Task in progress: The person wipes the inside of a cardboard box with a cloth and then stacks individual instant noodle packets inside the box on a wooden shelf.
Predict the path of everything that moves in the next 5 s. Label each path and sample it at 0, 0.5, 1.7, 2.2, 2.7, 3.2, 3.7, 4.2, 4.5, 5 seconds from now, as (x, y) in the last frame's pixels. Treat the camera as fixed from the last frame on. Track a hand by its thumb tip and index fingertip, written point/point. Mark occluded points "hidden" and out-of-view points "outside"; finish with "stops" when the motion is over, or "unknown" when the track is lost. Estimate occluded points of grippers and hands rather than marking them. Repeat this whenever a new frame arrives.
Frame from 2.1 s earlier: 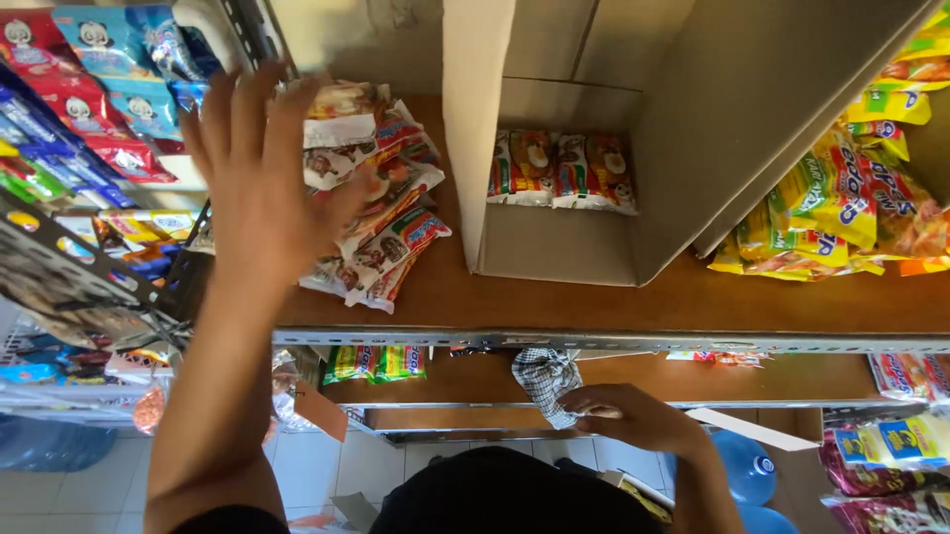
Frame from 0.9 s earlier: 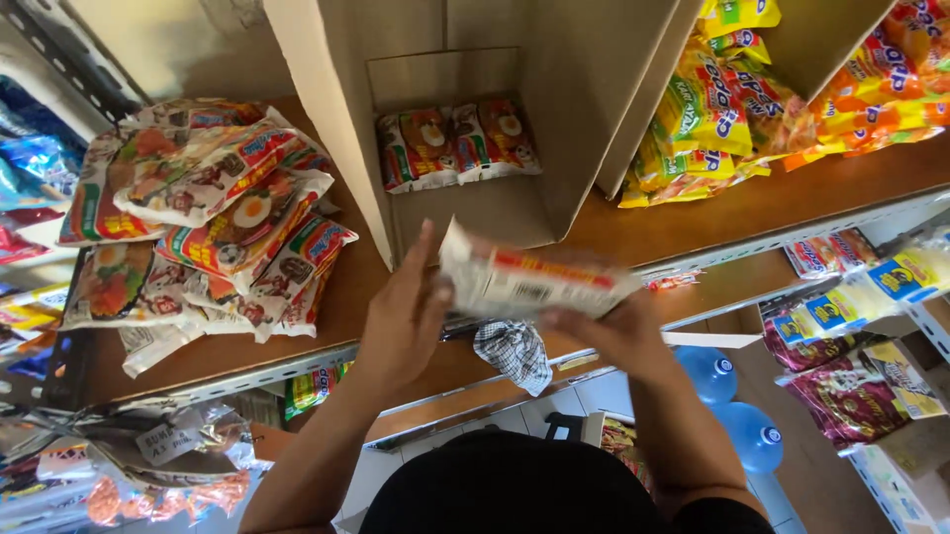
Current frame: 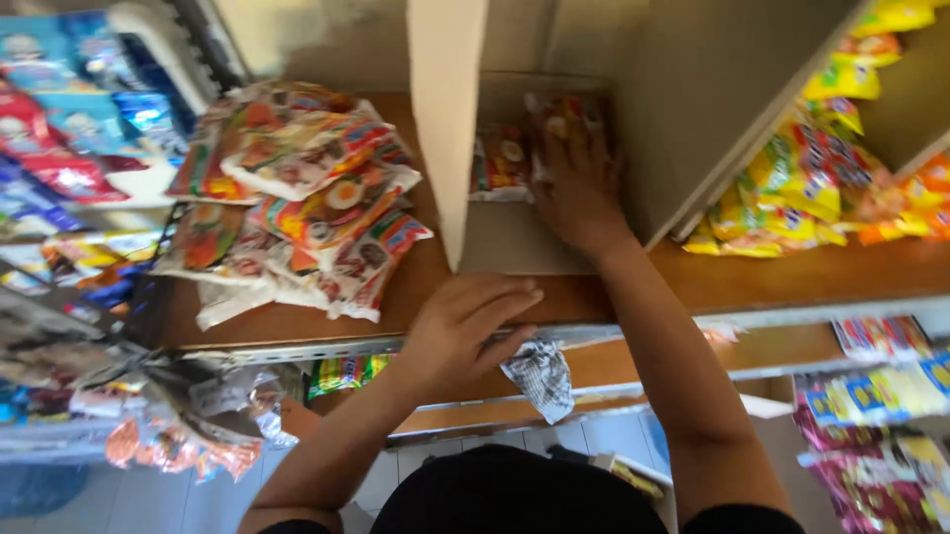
instant noodle packet: (567, 133) (533, 115) stops
instant noodle packet: (304, 153) (317, 147) (491, 93) (485, 118) (473, 115) (473, 115) (473, 115) (473, 115) hidden hidden
instant noodle packet: (338, 205) (338, 205) (338, 205) (338, 205) (338, 205) (336, 179) (434, 318) (494, 75) (482, 83) (456, 85)
left hand: (522, 322)/(519, 284) (328, 187)/(295, 121) (480, 278)/(451, 229) (482, 280)/(450, 221) (365, 223)/(256, 141) (362, 235)/(286, 141) (389, 363)/(398, 276) (502, 286)/(485, 239) (510, 287)/(495, 254) (384, 275)/(325, 217)
right hand: (531, 188)/(550, 129) (565, 257)/(571, 214) (501, 132)/(522, 78) (464, 180)/(464, 124) (501, 201)/(493, 172) (509, 240)/(505, 210) (484, 342)/(468, 284) (516, 111)/(531, 69) (501, 112)/(482, 60) (503, 217)/(510, 160)

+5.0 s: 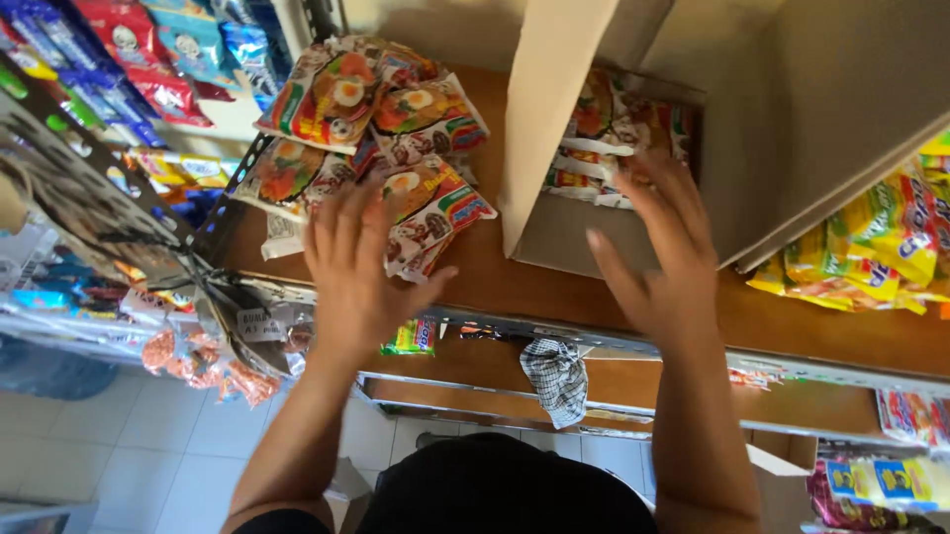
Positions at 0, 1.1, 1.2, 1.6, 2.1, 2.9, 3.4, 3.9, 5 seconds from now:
instant noodle packet: (430, 208) (587, 309) (625, 281) (667, 82) (663, 100) (681, 97) stops
instant noodle packet: hidden (399, 231) (399, 231) (399, 231) (399, 231) (414, 228) (392, 250) (549, 285) (606, 37)
left hand: (452, 266)/(407, 200) (498, 303)/(489, 247) (524, 303)/(509, 227) (589, 305)/(570, 250) (584, 314)/(582, 277) (404, 266)/(390, 224) (319, 235)/(337, 244) (435, 230)/(447, 204) (426, 160)/(343, 74)
right hand: (593, 232)/(617, 174) (585, 340)/(597, 282) (617, 317)/(633, 270) (657, 119)/(639, 60) (644, 155)/(662, 84) (636, 267)/(642, 224) (589, 293)/(606, 246) (578, 321)/(569, 290) (593, 147)/(646, 53)

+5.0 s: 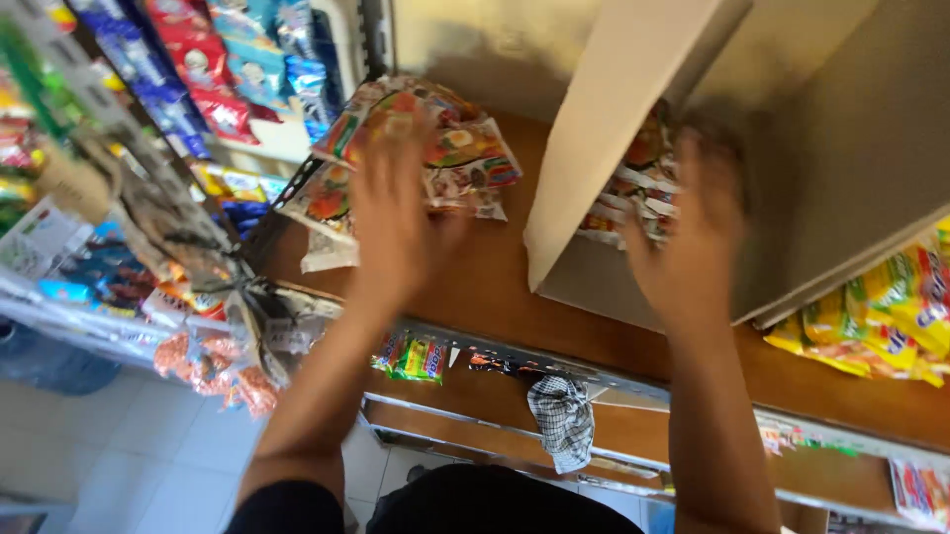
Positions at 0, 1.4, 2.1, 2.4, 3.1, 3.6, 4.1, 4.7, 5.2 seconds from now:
instant noodle packet: (371, 126) (737, 281) (723, 155) (749, 148) stops
instant noodle packet: (468, 153) (468, 153) (468, 153) (483, 158) (511, 206) (636, 393) (669, 91) (697, 101) (697, 101)
instant noodle packet: (324, 200) (324, 200) (324, 200) (324, 200) (324, 200) (324, 200) (324, 200) (324, 200) (372, 172)
left hand: (474, 208)/(417, 129) (529, 278)/(481, 194) (543, 273)/(541, 198) (496, 196)/(476, 111) (472, 279)/(438, 128) (511, 404)/(563, 248) (539, 264)/(531, 203) (440, 234)/(358, 156) (395, 228)/(332, 142)
right hand: (631, 214)/(689, 140) (712, 313)/(762, 277) (681, 189)/(702, 130) (683, 254)/(720, 182) (670, 325)/(729, 277) (603, 432)/(589, 369) (653, 116)/(656, 50) (659, 187)/(717, 119) (685, 285)/(722, 249)

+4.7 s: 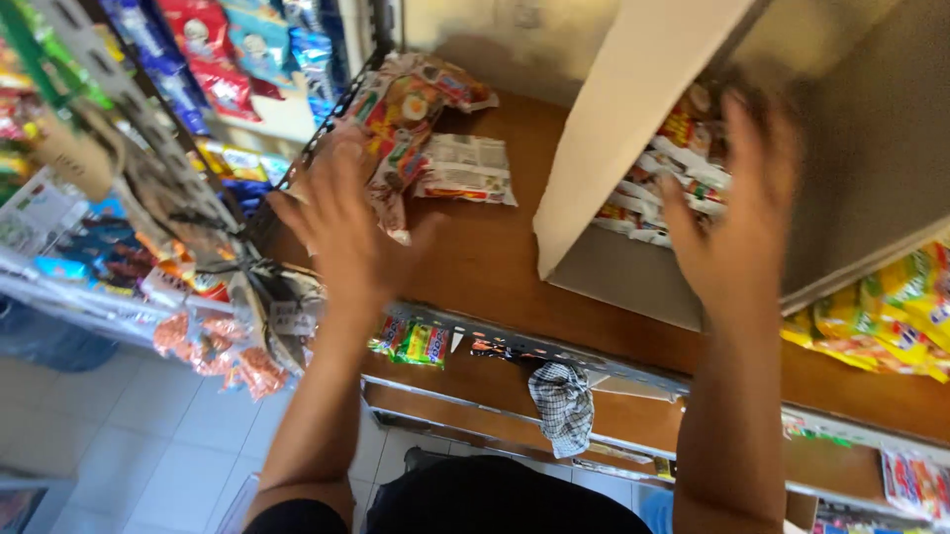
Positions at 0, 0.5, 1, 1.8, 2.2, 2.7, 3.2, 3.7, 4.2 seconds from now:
instant noodle packet: (371, 163) (371, 161) (595, 379) (734, 104) (783, 112) stops
instant noodle packet: (465, 168) (465, 168) (465, 168) (465, 168) (465, 168) (493, 167) (582, 269) (892, 134) (643, 42)
left hand: (439, 224)/(356, 142) (392, 216)/(329, 127) (480, 385)/(522, 242) (571, 293)/(559, 227) (509, 222)/(507, 181) (477, 208)/(492, 127) (528, 320)/(532, 259) (551, 315)/(519, 240) (546, 294)/(529, 212)
right hand: (663, 182)/(726, 115) (686, 283)/(726, 249) (577, 401)/(564, 352) (695, 137)/(708, 76) (725, 177)/(802, 99) (688, 275)/(712, 233) (558, 368)/(631, 243) (723, 208)/(784, 126) (620, 81)/(613, 10)

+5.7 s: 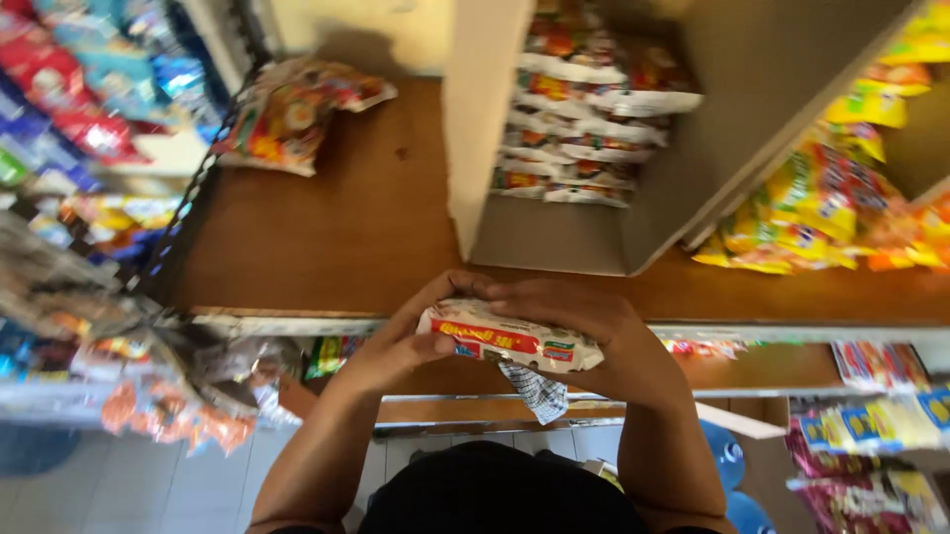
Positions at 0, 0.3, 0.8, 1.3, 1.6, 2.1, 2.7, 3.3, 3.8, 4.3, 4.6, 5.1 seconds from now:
instant noodle packet: (509, 335) (643, 205) (602, 16) outside stops
instant noodle packet: (278, 126) (278, 126) (278, 126) (278, 126) (308, 116) (430, 237) (601, 65) outside outside outside stops
instant noodle packet: (341, 85) (341, 85) (341, 85) (341, 85) (341, 85) (341, 85) (341, 85) (341, 85) (341, 85) (323, 60) (331, 46) (316, 121)
left hand: (444, 349)/(488, 296) (509, 281)/(481, 216) (512, 261)/(469, 188) (377, 167)/(306, 110) (340, 163)/(268, 70) (371, 323)/(381, 190) (444, 216)/(391, 150) (450, 214)/(424, 150) (440, 202)/(417, 135) (351, 84)/(368, 56) (323, 69)/(340, 55) (244, 139)/(267, 122)
right hand: (525, 368)/(506, 297) (618, 239)/(644, 171) (604, 46)/outside (603, 204)/(627, 125) (578, 258)/(587, 203) (531, 273)/(586, 164) (614, 122)/(638, 52) (523, 3)/outside (533, 8)/outside (544, 257)/(550, 223) (574, 261)/(577, 230) (533, 274)/(559, 222)

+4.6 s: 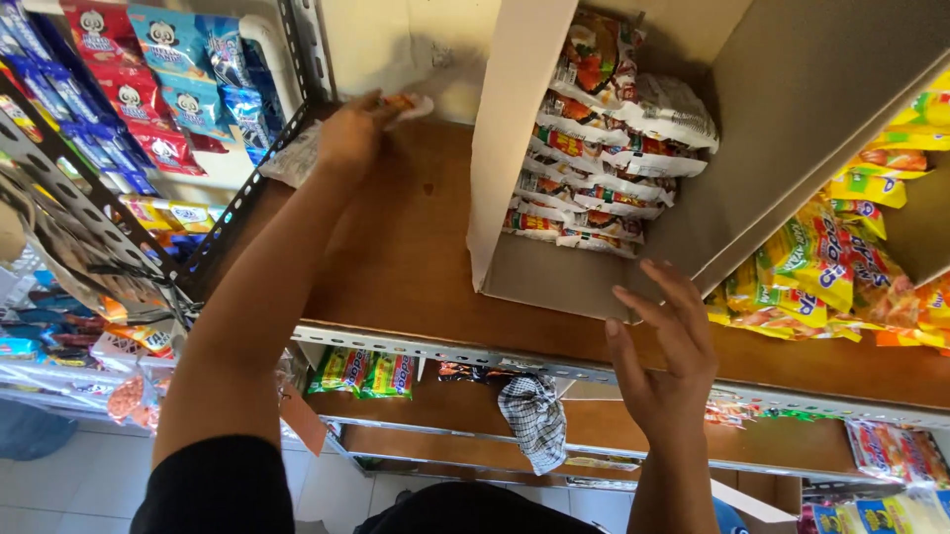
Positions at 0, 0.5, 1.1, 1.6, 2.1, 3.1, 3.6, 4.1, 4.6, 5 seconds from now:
instant noodle packet: (395, 108) (396, 185) (667, 260) (749, 23) (776, 97) stops
instant noodle packet: (295, 156) (295, 156) (295, 156) (295, 156) (398, 182) (662, 416) (681, 36) (665, 11) (684, 58) (684, 58)
left hand: (382, 124)/(397, 113) (322, 191)/(342, 176) (523, 314)/(494, 251) (514, 306)/(506, 242) (398, 215)/(357, 124) (555, 406)/(583, 305) (522, 268)/(492, 194) (515, 268)/(494, 192) stops
right hand: (613, 320)/(618, 292) (573, 330)/(602, 284) (661, 309)/(663, 279) (716, 65)/(748, 9) (707, 244)/(770, 171) (608, 432)/(596, 378) (665, 80)/outside (620, 63)/outside (775, 221)/(888, 189) (711, 294)/(763, 254)

